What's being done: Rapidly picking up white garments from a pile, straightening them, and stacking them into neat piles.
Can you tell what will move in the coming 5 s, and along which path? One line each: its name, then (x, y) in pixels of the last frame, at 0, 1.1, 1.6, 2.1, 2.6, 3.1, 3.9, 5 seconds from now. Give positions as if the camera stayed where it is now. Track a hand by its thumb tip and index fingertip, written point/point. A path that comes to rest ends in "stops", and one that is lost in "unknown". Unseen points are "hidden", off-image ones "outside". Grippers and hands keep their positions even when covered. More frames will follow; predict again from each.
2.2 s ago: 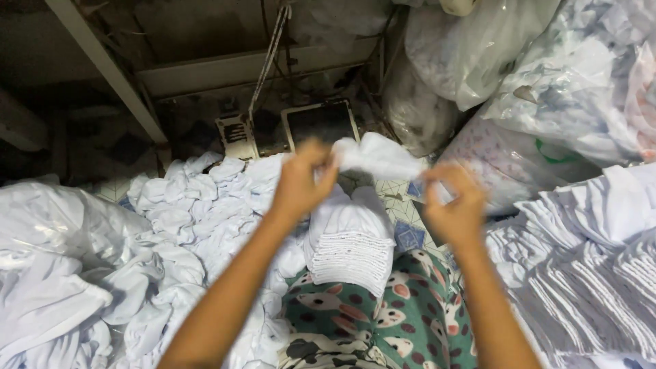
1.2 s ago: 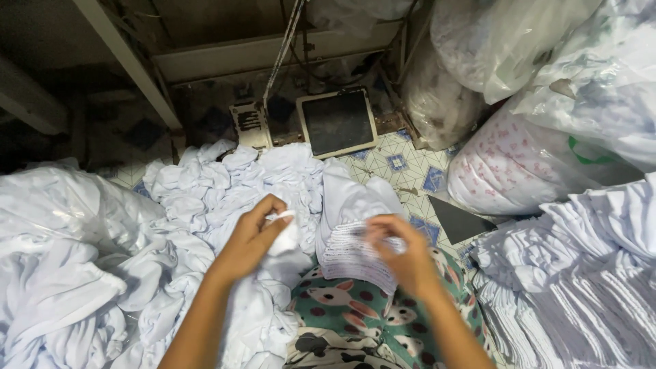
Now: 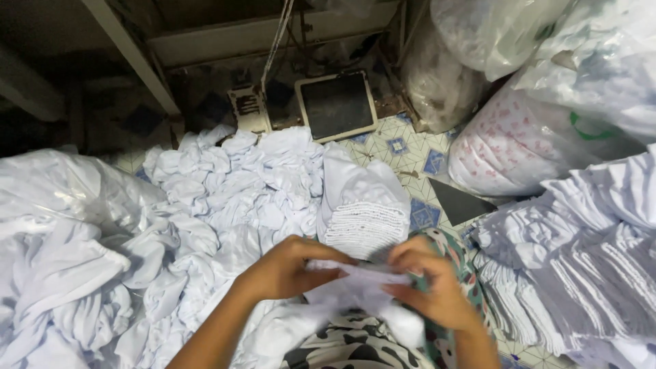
stack of white shorts: (364, 213) (364, 213) (364, 213) (371, 189) (371, 179) (376, 200) (389, 250) outside
small white shorts: (361, 292) (441, 91) (364, 175) hidden hidden hidden hidden hidden
left hand: (338, 281)/(351, 270) (395, 22)/(409, 9) (337, 207)/(339, 204) (364, 263)/(366, 190) (362, 221)/(362, 194) (534, 141)/(551, 125) (339, 240)/(380, 185) (272, 228)/(273, 224)
right hand: (387, 295)/(394, 281) (550, 60)/(551, 42) (407, 212)/(402, 204) (367, 253)/(371, 187) (378, 222)/(380, 186) (484, 172)/(485, 153) (411, 285)/(393, 234) outside

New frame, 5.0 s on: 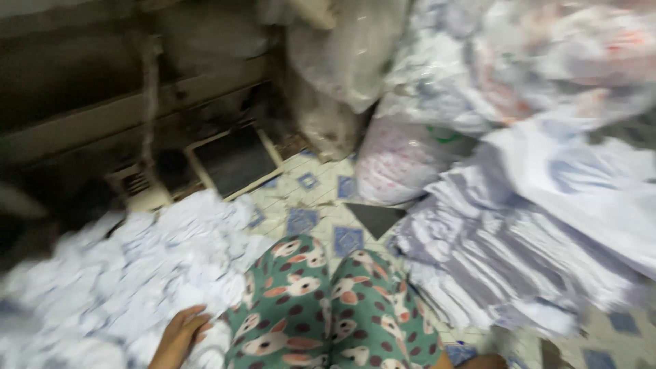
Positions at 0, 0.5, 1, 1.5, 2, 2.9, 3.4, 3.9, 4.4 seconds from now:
small white shorts: hidden hidden (234, 225) (303, 310) (320, 296) (293, 277) (289, 285) stops
small white shorts: hidden hidden hidden hidden hidden hidden hidden (265, 312) (245, 361)
left hand: (202, 317)/(202, 312) (191, 280)/(167, 253) (227, 216)/(226, 209) (260, 308)/(273, 275) (211, 281)/(202, 280) (254, 331)/(262, 317) (177, 259)/(177, 259) (229, 305)/(233, 293) (230, 326)/(221, 322)

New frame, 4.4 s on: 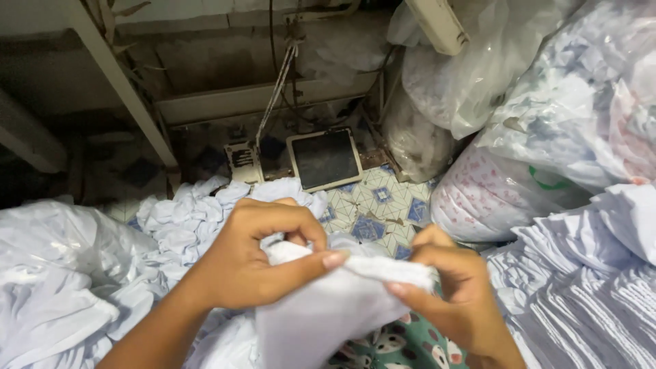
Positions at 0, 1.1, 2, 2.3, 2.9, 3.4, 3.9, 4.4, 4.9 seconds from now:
small white shorts: (328, 302) (362, 222) (346, 264) (346, 264) hidden hidden hidden hidden hidden
small white shorts: hidden hidden hidden (274, 244) (280, 264) (355, 303) (414, 237) (355, 233) (346, 252)
left hand: (334, 263)/(326, 258) (325, 244)/(330, 243) (253, 266)/(249, 261) (264, 221)/(273, 190) (318, 210)/(327, 182) (360, 301)/(358, 288) (375, 180)/(360, 170) (316, 276)/(324, 267) (265, 254)/(252, 238)
right hand: (393, 295)/(400, 290) (418, 282)/(414, 267) (404, 331)/(403, 321) (370, 305)/(366, 278) (352, 264)/(346, 262) (431, 343)/(454, 327) (515, 221)/(519, 218) (395, 304)/(387, 296) (411, 307)/(407, 299)

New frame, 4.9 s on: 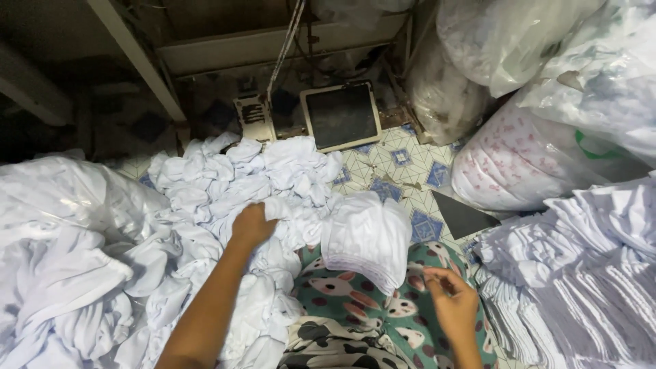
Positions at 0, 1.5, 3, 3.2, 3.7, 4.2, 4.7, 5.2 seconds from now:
small white shorts: hidden (395, 285) (447, 167) (411, 176) (364, 218) stops
bunch of crumpled white garments: hidden hidden hidden hidden (294, 157) (283, 170) (241, 226) hidden
left hand: (276, 219)/(263, 202) (343, 304)/(341, 291) (403, 111)/(401, 101) (355, 179)/(364, 171) (303, 182)/(283, 166) (295, 191)/(288, 175) (217, 254)/(223, 196) (337, 306)/(329, 294)
right hand: (429, 281)/(425, 272) (427, 286)/(413, 253) (547, 171)/(557, 151) (474, 214)/(477, 214) (414, 296)/(427, 272) (439, 303)/(441, 289) (432, 301)/(438, 288) (358, 285)/(372, 235)

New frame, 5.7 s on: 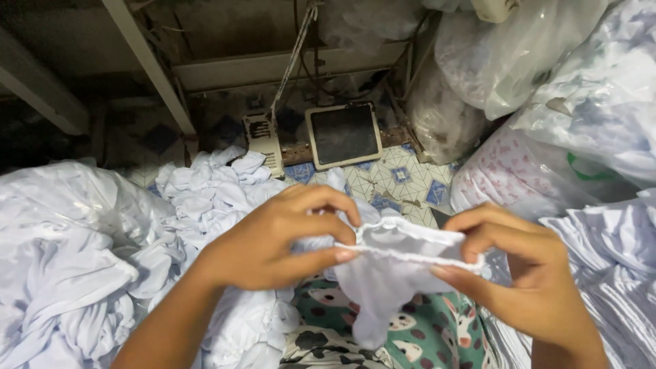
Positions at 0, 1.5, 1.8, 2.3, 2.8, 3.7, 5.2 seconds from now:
small white shorts: (395, 269) (363, 237) stops
small white shorts: hidden hidden (317, 179) (319, 197) (218, 205) (393, 275) (423, 238)
left hand: (344, 257)/(347, 253) (324, 258)/(325, 255) (318, 211)/(317, 199) (304, 213)/(302, 198) (210, 235)/(214, 201) (367, 296)/(375, 270) (386, 176)/(368, 159)
right hand: (441, 287)/(457, 277) (401, 286)/(398, 282) (408, 288)/(416, 276) (433, 305)/(433, 293) (441, 297)/(440, 283) (430, 253)/(410, 241) (553, 224)/(568, 186)

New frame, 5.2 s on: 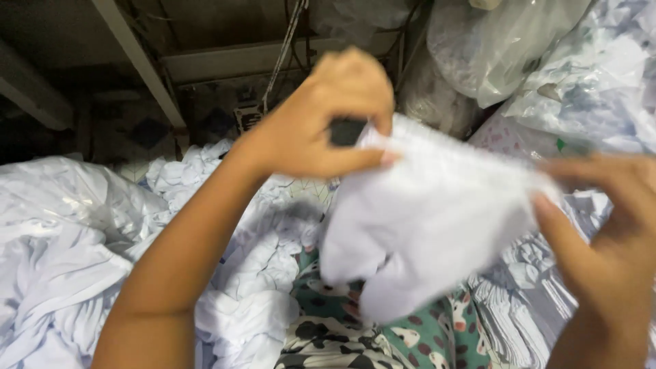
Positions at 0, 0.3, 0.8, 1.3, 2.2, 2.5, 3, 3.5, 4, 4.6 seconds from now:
small white shorts: (425, 220) (452, 134) (358, 222) (358, 222) (358, 222) hidden hidden hidden hidden hidden
small white shorts: hidden hidden hidden (269, 211) (410, 280) (434, 169) (363, 218) (352, 216) stops
small white shorts: hidden hidden hidden hidden hidden hidden hidden hidden (259, 247) (324, 295)
left hand: (387, 161)/(369, 145) (381, 109)/(383, 101) (279, 235)/(277, 216) (276, 194)/(286, 199) (310, 261)/(290, 255) (386, 93)/(381, 79) (326, 244)/(335, 238) (281, 238)/(265, 219) (237, 251)/(249, 236) (235, 342)/(243, 300)
right hand: (546, 209)/(561, 172) (513, 143)/(515, 136) (392, 281)/(402, 256) (390, 247)/(392, 221) (540, 303)/(540, 283) (550, 143)/(543, 103) (404, 274)/(411, 240) (423, 287)/(426, 272) (385, 264)/(385, 248) (359, 289)/(356, 239)

